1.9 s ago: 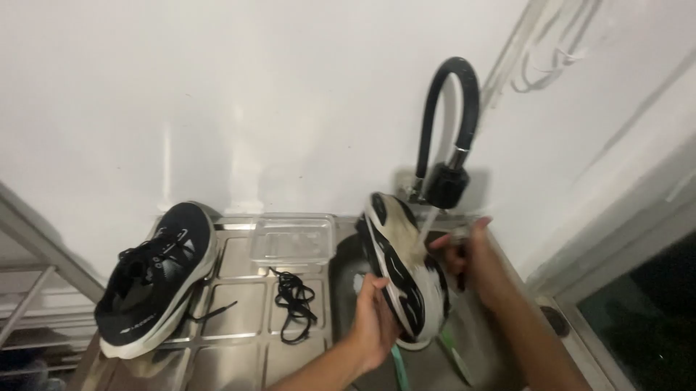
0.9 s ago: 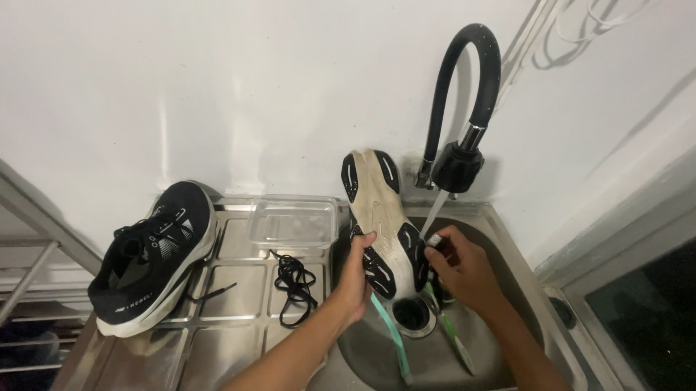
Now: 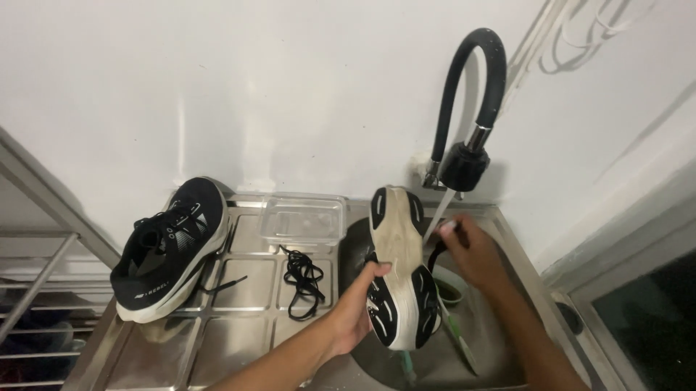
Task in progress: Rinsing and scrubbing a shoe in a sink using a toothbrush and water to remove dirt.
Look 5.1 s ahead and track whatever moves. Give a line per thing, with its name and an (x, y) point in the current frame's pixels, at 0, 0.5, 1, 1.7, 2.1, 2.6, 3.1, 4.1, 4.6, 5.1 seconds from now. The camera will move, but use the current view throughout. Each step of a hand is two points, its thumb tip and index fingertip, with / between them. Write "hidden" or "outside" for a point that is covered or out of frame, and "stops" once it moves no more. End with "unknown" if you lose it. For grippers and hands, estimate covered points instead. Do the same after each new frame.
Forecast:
black running shoe with white sole: (401, 268) (397, 270) (398, 276) (394, 295) (396, 293) (396, 290) (404, 296) (408, 290) (411, 297) (406, 297)
black toothbrush: (437, 250) (442, 220) (447, 227) (343, 214) (373, 210) (440, 270) (473, 239) (482, 253) (475, 259) (444, 294)
left hand: (389, 269)/(408, 271) (382, 264)/(410, 277) (361, 246)/(415, 262) (369, 254)/(412, 276) (372, 256)/(416, 282) (372, 257)/(418, 295) (383, 265)/(422, 297) (385, 267)/(422, 294) (393, 272)/(429, 306) (392, 272)/(433, 307)
right hand: (443, 228)/(441, 233) (445, 206)/(447, 214) (426, 225)/(445, 221) (349, 219)/(348, 213) (371, 216)/(365, 208) (417, 273)/(427, 282) (447, 245)/(452, 248) (445, 276)/(462, 252) (447, 273)/(457, 251) (422, 300)/(425, 309)

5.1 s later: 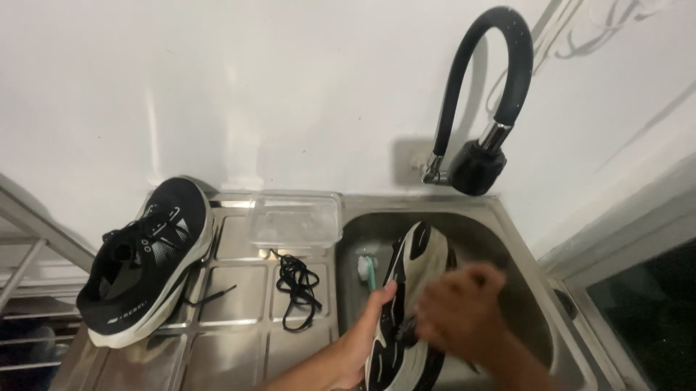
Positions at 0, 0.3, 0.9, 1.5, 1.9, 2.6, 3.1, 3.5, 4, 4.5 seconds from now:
black running shoe with white sole: (407, 306) (410, 311) (414, 313) (412, 310) (416, 315) (416, 314) (418, 314) (421, 315) (418, 317) (421, 310)
black toothbrush: (448, 304) (459, 301) (462, 309) (458, 311) (480, 262) (478, 279) (483, 281) (495, 271) (500, 287) (505, 297)
left hand: (393, 282)/(435, 314) (395, 281)/(429, 313) (400, 285)/(434, 311) (399, 283)/(421, 303) (404, 287)/(434, 312) (403, 285)/(437, 315) (404, 288)/(442, 314) (404, 288)/(430, 313) stops
right hand: (425, 311)/(428, 320) (431, 315)/(435, 314) (440, 315)/(441, 319) (439, 317)/(435, 323) (453, 276)/(472, 280) (446, 289)/(458, 285) (447, 297)/(464, 275) (464, 270)/(476, 285) (477, 285)/(484, 281) (475, 298)/(473, 304)

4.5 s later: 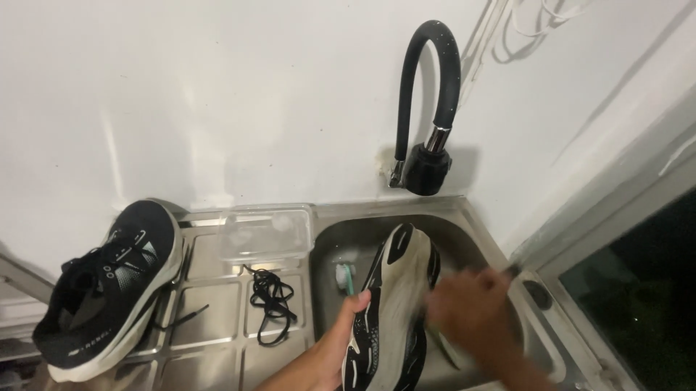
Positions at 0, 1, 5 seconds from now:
black toothbrush: (473, 289) (472, 288) (479, 274)
left hand: (364, 290)/(404, 317) (366, 317)/(401, 326) unknown
right hand: (447, 293)/(444, 299) (446, 284)/(459, 295) (451, 275)/(453, 289)

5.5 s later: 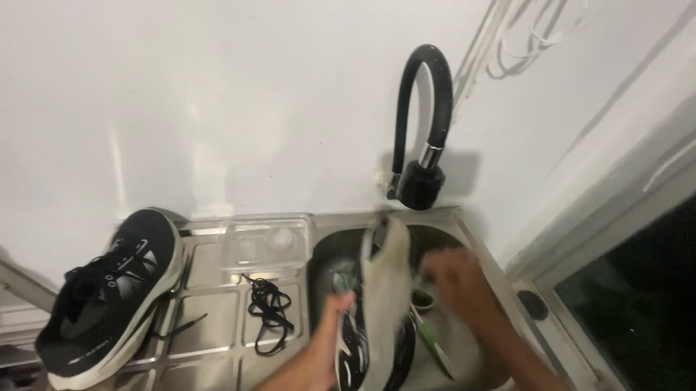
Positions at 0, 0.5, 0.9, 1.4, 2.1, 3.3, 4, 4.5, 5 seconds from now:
black running shoe with white sole: (381, 306) (381, 282) (380, 278) (366, 276) (371, 284) (377, 316) (383, 325) (379, 325) (384, 322)
black toothbrush: (437, 272) (437, 224) (422, 233) (413, 264) (434, 240) (353, 240) (426, 265) (410, 295) (426, 282)
left hand: (348, 291)/(389, 302) (355, 283)/(382, 278) (360, 289)/(372, 262) (334, 277)/(349, 257) (342, 267)/(376, 271) (351, 275)/(403, 307) (364, 295)/(405, 320) (363, 292)/(403, 318) (364, 290)/(398, 313)
right hand: (441, 257)/(431, 275) (450, 185)/(433, 224) (423, 238)/(410, 242) (393, 261)/(405, 269) (422, 213)/(421, 215) (354, 243)/(347, 241) (400, 274)/(404, 280) (404, 276)/(404, 288) (400, 285)/(404, 294)

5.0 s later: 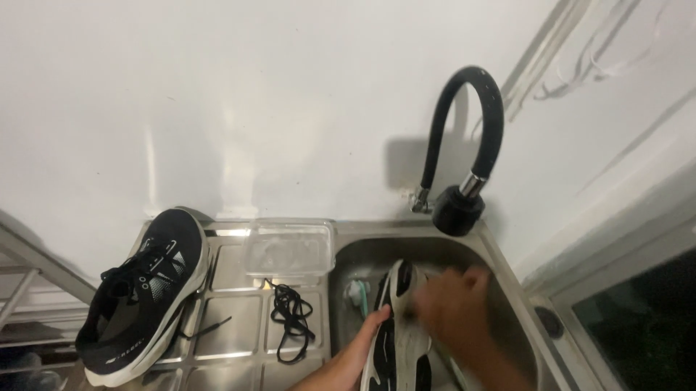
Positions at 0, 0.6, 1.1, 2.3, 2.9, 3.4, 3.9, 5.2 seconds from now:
black toothbrush: (446, 293) (435, 300) (452, 284) (454, 291) (455, 298) (468, 271) (461, 285) (447, 306)
right hand: (420, 294)/(423, 303) (421, 284)/(426, 292) (420, 280)/(427, 294) (429, 284)/(431, 288) (429, 310)/(435, 299) (429, 287)/(440, 294) (417, 299)/(431, 304) (408, 330)/(421, 328)

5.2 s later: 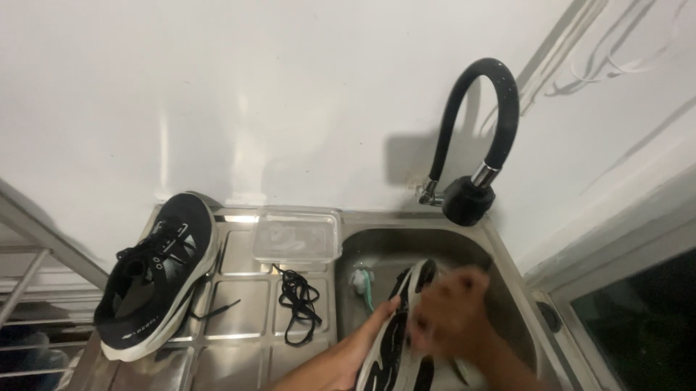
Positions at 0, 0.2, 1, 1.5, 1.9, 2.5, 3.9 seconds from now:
black toothbrush: (452, 299) (452, 282) (445, 318) (455, 282) (446, 319) (445, 304) (461, 286)
left hand: (401, 297)/(428, 331) (396, 296)/(426, 325) (399, 297)/(423, 330) (397, 295)/(425, 332) (396, 292)/(430, 329) (391, 303)/(407, 295) (392, 295)/(417, 311)
right hand: (414, 320)/(426, 319) (413, 316)/(423, 315) (407, 342)/(420, 338) (415, 307)/(429, 310) (418, 318)/(426, 317) (423, 306)/(427, 311) (434, 290)/(438, 301)

